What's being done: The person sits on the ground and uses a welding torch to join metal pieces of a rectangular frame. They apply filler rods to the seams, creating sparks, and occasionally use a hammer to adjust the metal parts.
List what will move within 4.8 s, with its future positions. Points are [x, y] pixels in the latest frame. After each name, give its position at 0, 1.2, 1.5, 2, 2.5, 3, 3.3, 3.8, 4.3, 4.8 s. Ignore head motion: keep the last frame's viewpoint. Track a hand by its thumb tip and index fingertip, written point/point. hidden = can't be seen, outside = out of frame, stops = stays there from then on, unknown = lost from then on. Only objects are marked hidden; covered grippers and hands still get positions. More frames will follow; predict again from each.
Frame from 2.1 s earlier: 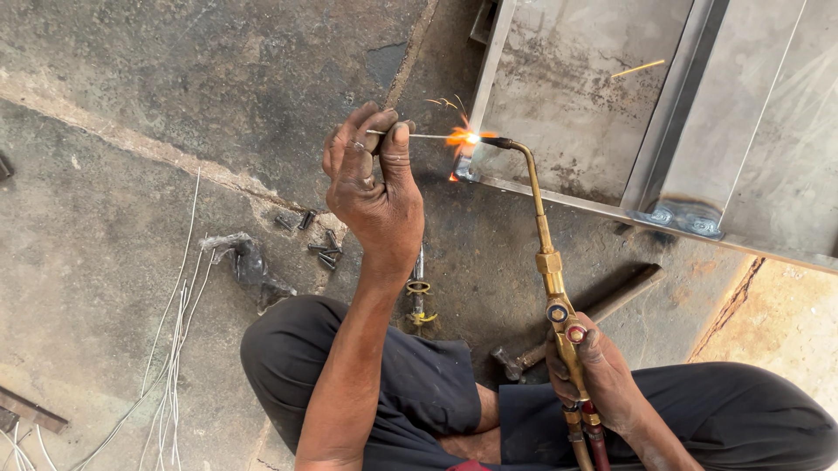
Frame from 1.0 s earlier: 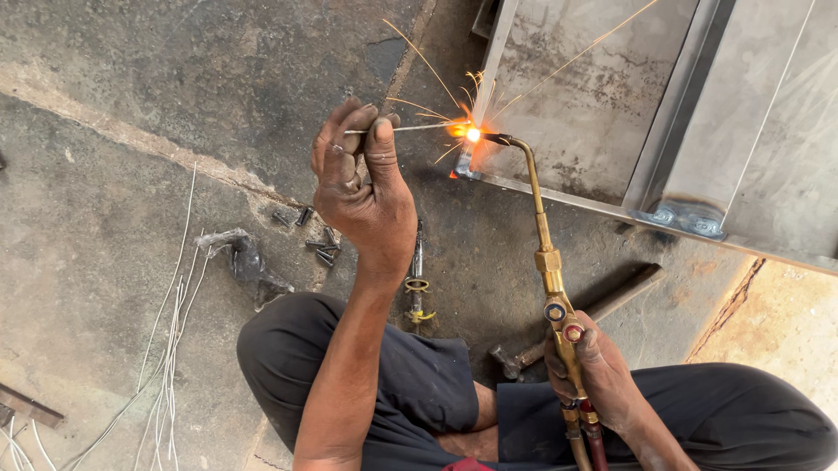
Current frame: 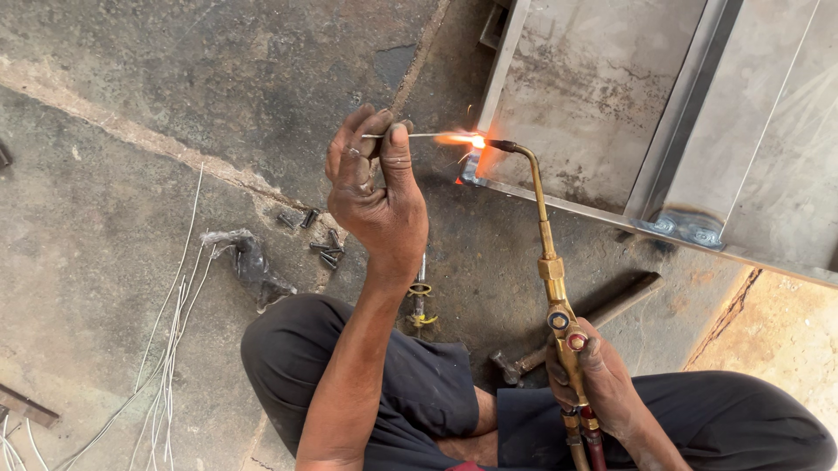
brass welding torch: [550, 268] [567, 315] [533, 311] stops
thin filler rod: [416, 135] [454, 166] [458, 170] [449, 164] [446, 160] stops
left hand: [403, 137]/[398, 123] [459, 154]/[450, 137] [457, 155]/[451, 141] [448, 153]/[442, 139] stops
right hand: [592, 337]/[555, 345] [605, 390]/[548, 383] [574, 380]/[525, 380] stops

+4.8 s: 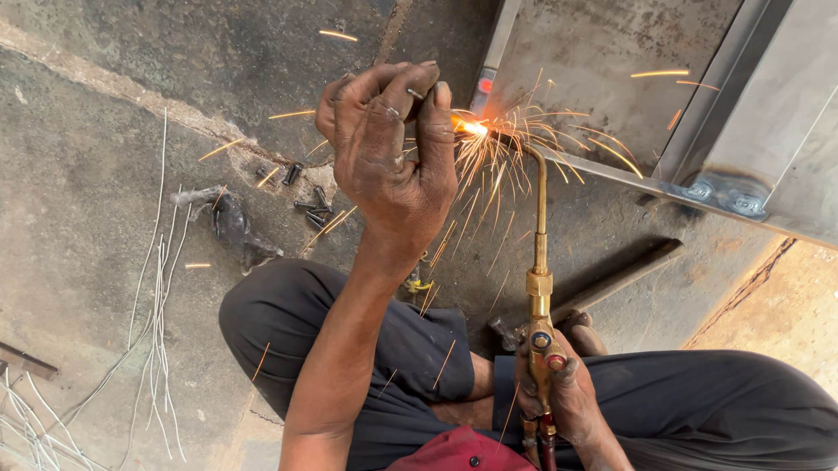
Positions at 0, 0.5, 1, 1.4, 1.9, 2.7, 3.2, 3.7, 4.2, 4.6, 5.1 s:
brass welding torch: [540, 284] [537, 282] [536, 283] [536, 283] [536, 281] [532, 287] [624, 246] [573, 282] [559, 280] stops
thin filler rod: [441, 106] [444, 109] [443, 110] [436, 111] [385, 104] [355, 100] [378, 105] hidden hidden hidden hidden
left hand: [445, 95]/[435, 75] [445, 96]/[436, 77] [445, 95]/[434, 76] [442, 100]/[427, 77] [370, 98]/[359, 77] [325, 109]/[308, 87] [385, 106]/[361, 82] [505, 144]/[501, 116] [495, 140]/[484, 109] [495, 140]/[481, 110] [491, 134]/[479, 106]
right hand: [575, 357]/[522, 346] [575, 358]/[523, 348] [575, 359]/[522, 348] [573, 357]/[520, 347] [574, 359]/[522, 346] [566, 366]/[520, 351] [678, 344]/[636, 346] [625, 364]/[559, 358] [609, 356]/[551, 355] stops

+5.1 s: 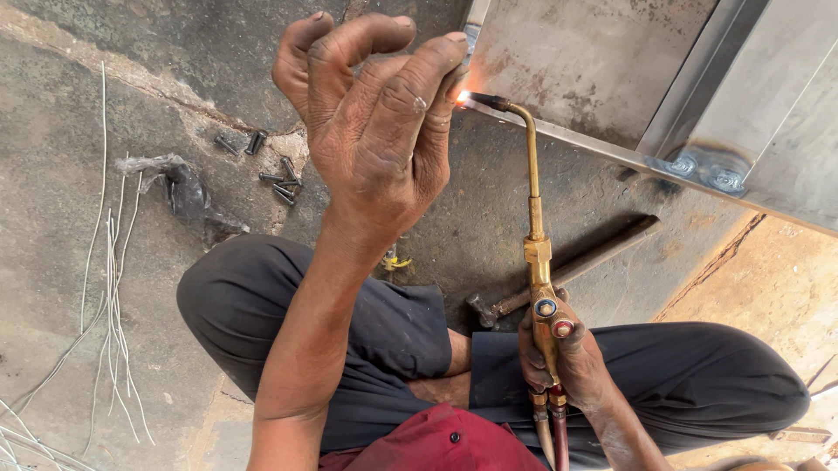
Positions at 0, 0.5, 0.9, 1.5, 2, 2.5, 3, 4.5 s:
brass welding torch: [537, 250] [538, 249] [539, 251] [540, 254] [540, 257] [539, 256] [590, 244] outside
left hand: [476, 88]/[464, 53] [471, 78]/[464, 44] [477, 86]/[463, 48] [468, 80]/[457, 46] [471, 81]/[460, 45] [474, 84]/[461, 50] [488, 99]/[484, 72] [250, 113]/[273, 70]
right hand: [583, 328]/[527, 327] [584, 326]/[528, 324] [586, 329]/[529, 327] [582, 331]/[529, 328] [584, 335]/[529, 330] [579, 333]/[528, 329] [614, 330]/[559, 318] outside/[737, 363]

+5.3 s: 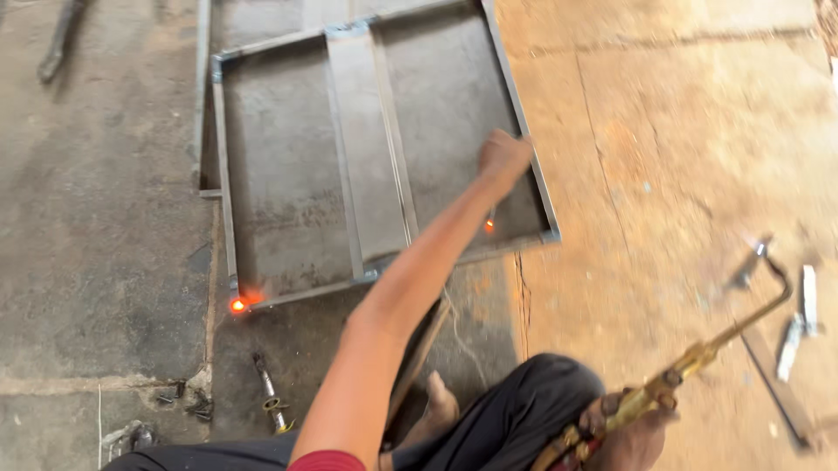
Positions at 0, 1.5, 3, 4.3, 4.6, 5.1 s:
brass welding torch: [698, 356] [623, 349] [330, 359] stops
thin filler rod: [495, 199] [103, 325] [188, 350] stops
rectangular sheet-metal frame panel: [371, 154] [200, 261] stops
left hand: [534, 137]/[517, 145] [5, 298]/[49, 287] [166, 380]/[167, 371] stops
right hand: [682, 409]/[625, 389] [636, 362]/[606, 359] [344, 395]/[361, 408] [344, 397]/[361, 414] stops

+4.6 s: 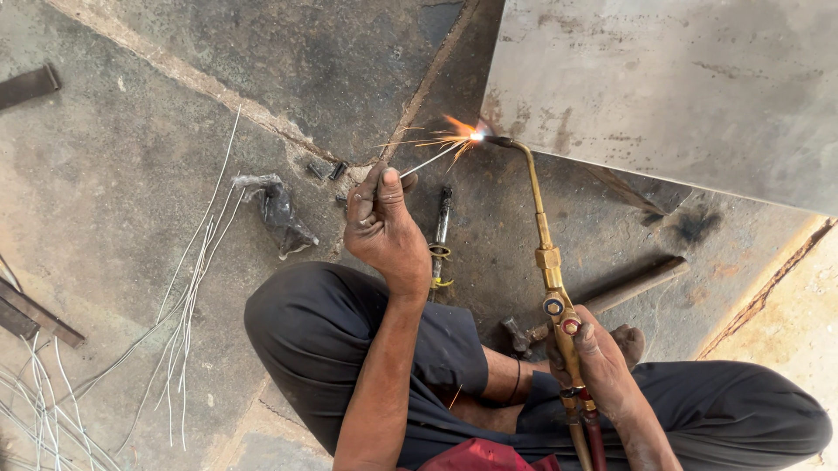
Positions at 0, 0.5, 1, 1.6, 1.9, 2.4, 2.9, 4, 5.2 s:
thin filler rod: [432, 160] [434, 159] [430, 162] [430, 163] [428, 162] [432, 161] [430, 162] [484, 165] [488, 175]
left hand: [392, 179]/[392, 169] [395, 177]/[397, 167] [395, 173]/[395, 161] [395, 165]/[394, 153] [394, 165]/[393, 153] [397, 170]/[396, 157] [397, 169]/[395, 155] [488, 201]/[478, 186] [497, 212]/[488, 196]

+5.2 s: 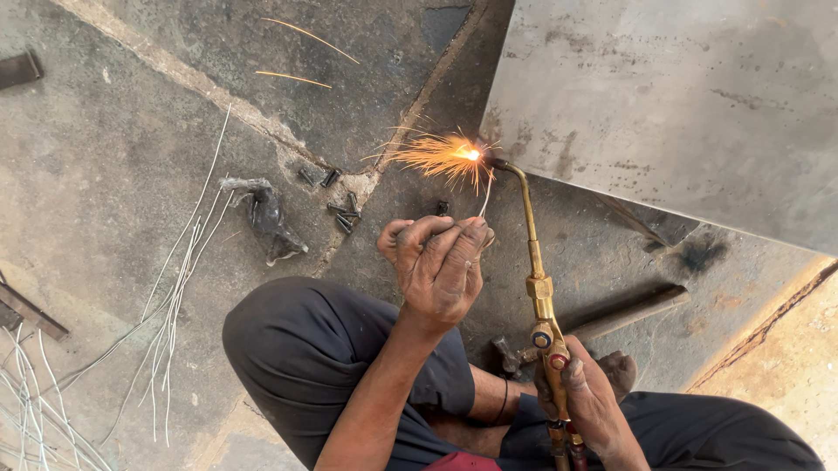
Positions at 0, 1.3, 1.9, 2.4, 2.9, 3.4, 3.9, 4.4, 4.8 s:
brass welding torch: [540, 287] [600, 277] [784, 401] outside [768, 380] outside outside outside outside
thin filler rod: [486, 200] [474, 204] hidden hidden hidden outside outside outside outside
left hand: [493, 239]/[484, 224] [453, 225]/[450, 215] [551, 321]/[547, 312] [653, 416]/[648, 405] unknown
right hand: [580, 356]/[541, 362] [634, 366]/[589, 349] [723, 446]/[673, 413] outside [723, 425]/[689, 408] outside outside unknown

